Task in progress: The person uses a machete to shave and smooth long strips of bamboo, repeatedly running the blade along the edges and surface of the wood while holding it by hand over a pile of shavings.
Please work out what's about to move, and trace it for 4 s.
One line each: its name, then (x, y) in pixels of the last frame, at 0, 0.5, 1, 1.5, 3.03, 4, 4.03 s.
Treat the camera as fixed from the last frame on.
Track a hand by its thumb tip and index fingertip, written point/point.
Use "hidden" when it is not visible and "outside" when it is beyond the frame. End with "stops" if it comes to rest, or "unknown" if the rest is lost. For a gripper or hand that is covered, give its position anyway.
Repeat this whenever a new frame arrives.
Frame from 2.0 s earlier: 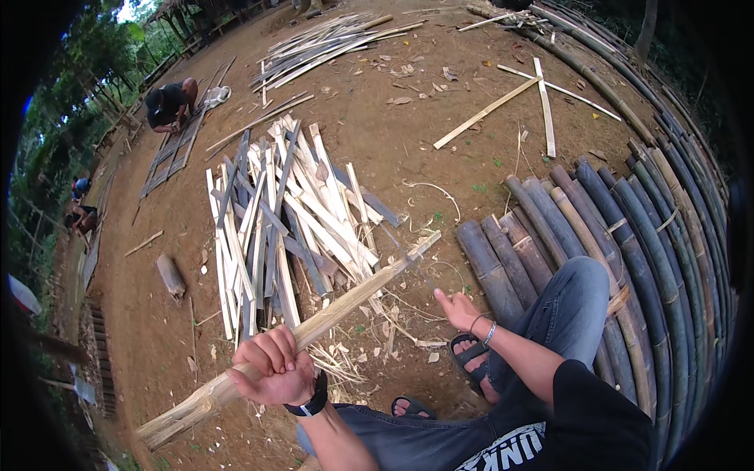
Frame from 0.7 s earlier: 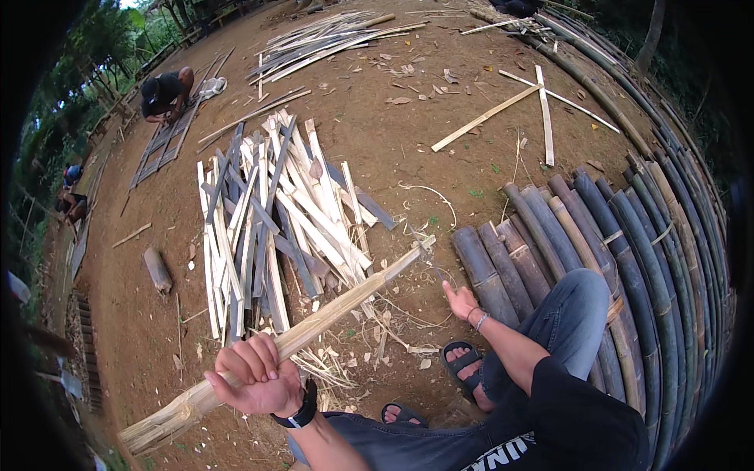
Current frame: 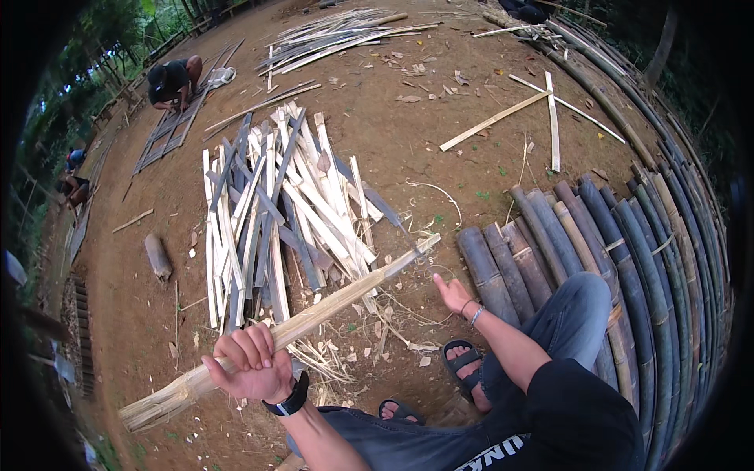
long pale bamboo strip: (297, 326) (283, 360) (288, 356) (291, 327) (285, 317) (280, 315) (279, 314)
machete: (422, 258) (420, 275) (401, 291) (408, 279) (415, 262) (425, 263) (426, 265)
left hand: (198, 358)/(244, 370) (197, 419)/(233, 407) (205, 428)/(235, 413) (168, 378)/(202, 385) (162, 342)/(189, 362) (160, 336)/(185, 355) (160, 335)/(185, 354)
right hand: (434, 277)/(449, 298) (428, 291)/(446, 314) (422, 306)/(445, 325) (422, 300)/(433, 320) (422, 285)/(436, 306) (426, 287)/(438, 308) (429, 285)/(440, 308)

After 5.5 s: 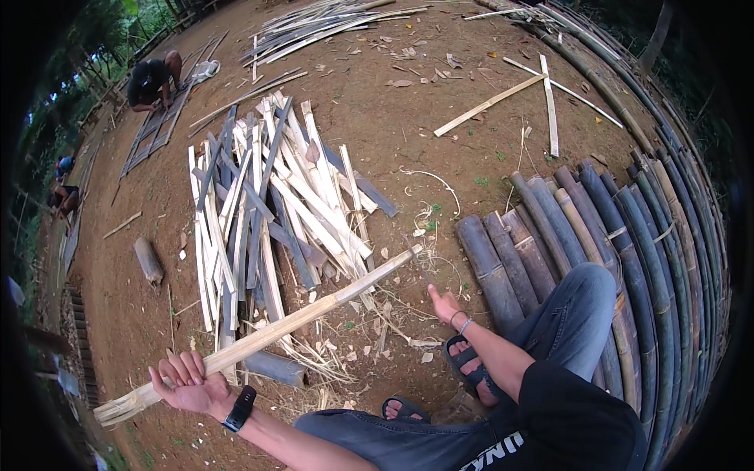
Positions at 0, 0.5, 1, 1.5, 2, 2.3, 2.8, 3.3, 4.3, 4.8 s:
long pale bamboo strip: (275, 331) (273, 339) (273, 331) (275, 325) (272, 328) (273, 326) (275, 326) (272, 331) (265, 343) (261, 339)
machete: (421, 270) (405, 276) (410, 262) (412, 261) (391, 270) (401, 270) (420, 263) (410, 255) (420, 256) (409, 265)
left hand: (149, 368)/(176, 384) (153, 378)/(180, 388) (148, 386)/(172, 372) (150, 382)/(176, 371) (155, 385)/(183, 372) (151, 383)/(178, 372) (153, 384)/(180, 375) (155, 393)/(179, 374) (161, 406)/(181, 380) (155, 399)/(174, 374)
right hand: (429, 288)/(441, 312) (415, 302)/(427, 321) (419, 284)/(429, 310) (414, 287)/(423, 310) (414, 290)/(431, 308) (418, 290)/(433, 311) (424, 281)/(436, 305) (420, 276)/(439, 300) (427, 278)/(441, 300) (423, 285)/(438, 305)

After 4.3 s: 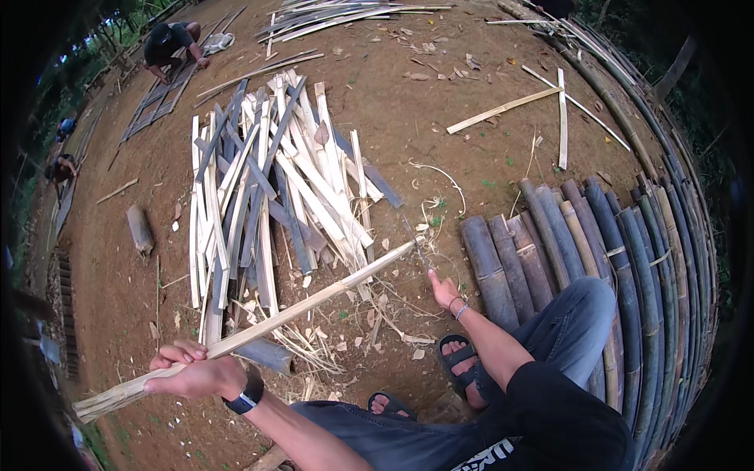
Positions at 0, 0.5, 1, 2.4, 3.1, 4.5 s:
long pale bamboo strip: (260, 329) (256, 324) (252, 325) (272, 391) (285, 395) (253, 365)
machete: (419, 251) (407, 259) (406, 262) (405, 278) (406, 289) (402, 277)
left hand: (144, 393)/(167, 364) (137, 384)/(159, 357) (138, 381)/(161, 358) (191, 452)/(209, 406) (201, 463)/(218, 408) (169, 420)/(169, 365)
right hand: (425, 274)/(435, 298) (420, 280)/(432, 303) (421, 282)/(432, 301) (418, 317)/(431, 340) (424, 320)/(432, 342) (421, 311)/(427, 329)

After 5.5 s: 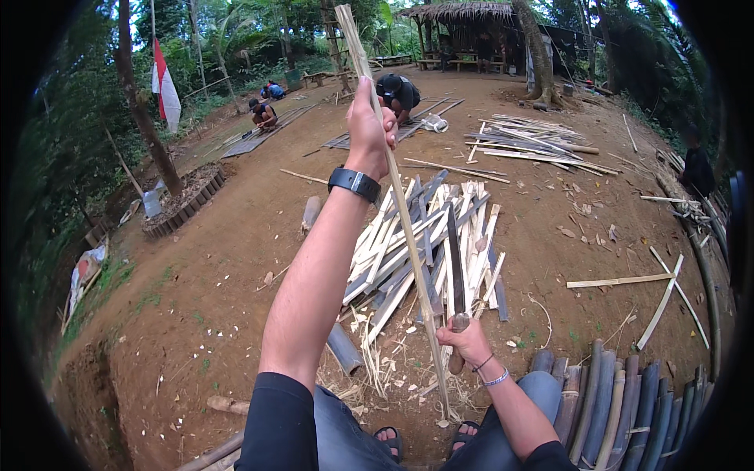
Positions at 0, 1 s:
long pale bamboo strip: (399, 198) (453, 353)
machete: (456, 273) (483, 302)
left hand: (363, 77)/(383, 100) (449, 402)/(428, 382)
right hand: (436, 333)/(450, 332) (453, 338)/(454, 340)

